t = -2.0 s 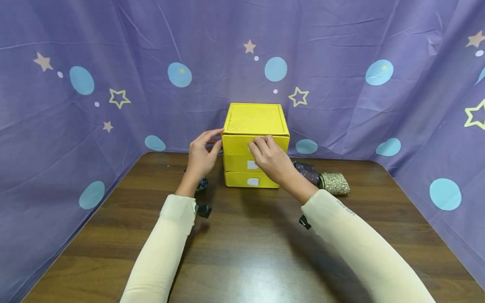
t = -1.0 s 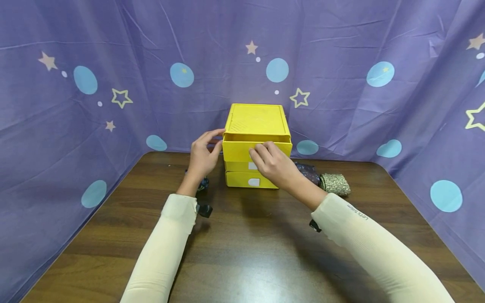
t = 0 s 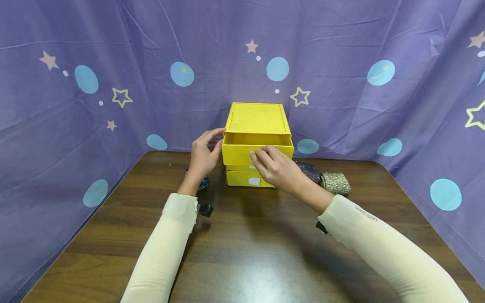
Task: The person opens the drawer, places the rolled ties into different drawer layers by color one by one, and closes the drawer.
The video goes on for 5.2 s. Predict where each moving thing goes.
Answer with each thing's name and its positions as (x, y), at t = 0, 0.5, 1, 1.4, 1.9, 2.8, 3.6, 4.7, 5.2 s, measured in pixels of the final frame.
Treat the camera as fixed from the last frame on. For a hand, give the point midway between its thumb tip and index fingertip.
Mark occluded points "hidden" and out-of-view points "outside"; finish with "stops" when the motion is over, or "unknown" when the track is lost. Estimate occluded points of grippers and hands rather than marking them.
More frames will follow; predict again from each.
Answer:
yellow plastic drawer with white handle: (256, 148) (257, 150) (257, 151) (258, 152) (258, 153) (258, 155) (258, 159) (257, 161) (257, 163)
right hand: (248, 154) (249, 157) (248, 161) (248, 162) (247, 165) (247, 168) (247, 174) (247, 179) (246, 183)

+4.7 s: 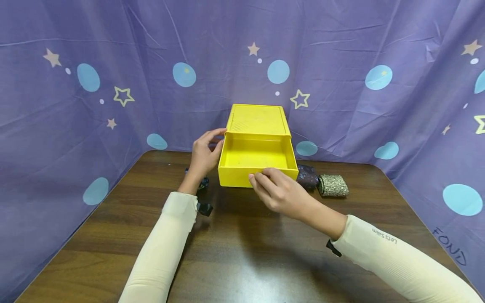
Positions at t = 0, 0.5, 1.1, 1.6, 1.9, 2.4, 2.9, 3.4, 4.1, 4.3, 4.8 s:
right hand: (247, 179) (246, 183) (246, 189) (247, 193) (247, 195) (245, 191) (272, 168) (302, 157) (319, 172) (321, 180) (324, 186)

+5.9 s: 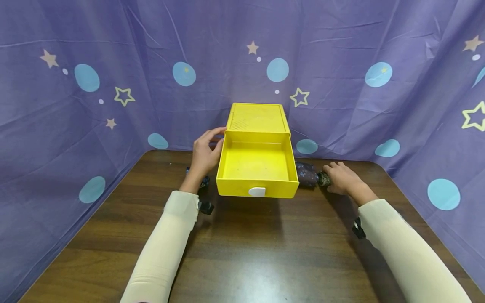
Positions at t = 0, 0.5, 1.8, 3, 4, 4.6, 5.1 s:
green floral rolled tie: (329, 178) (333, 176) (333, 146) (290, 139) (262, 153) (262, 157) (265, 160)
right hand: (321, 180) (324, 176) (324, 148) (284, 139) (254, 154) (248, 161) (252, 161)

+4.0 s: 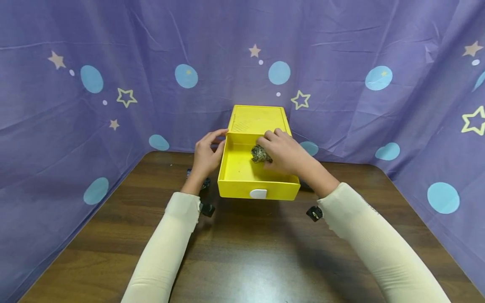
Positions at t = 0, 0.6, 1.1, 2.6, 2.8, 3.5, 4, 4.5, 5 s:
right hand: (255, 155) (250, 162) (254, 162) (243, 195) (242, 199) (244, 195) (244, 191) (245, 186) (247, 182)

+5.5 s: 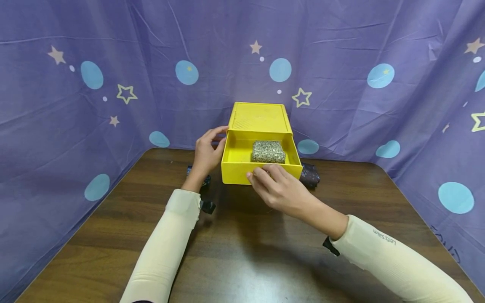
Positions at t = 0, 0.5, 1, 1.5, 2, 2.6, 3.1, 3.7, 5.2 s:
yellow plastic drawer with white handle: (261, 159) (262, 156) (262, 154) (261, 152) (261, 151) (260, 148) (260, 148) (260, 147) (259, 144)
right hand: (248, 177) (249, 169) (248, 167) (247, 163) (247, 161) (247, 156) (246, 154) (246, 152) (247, 144)

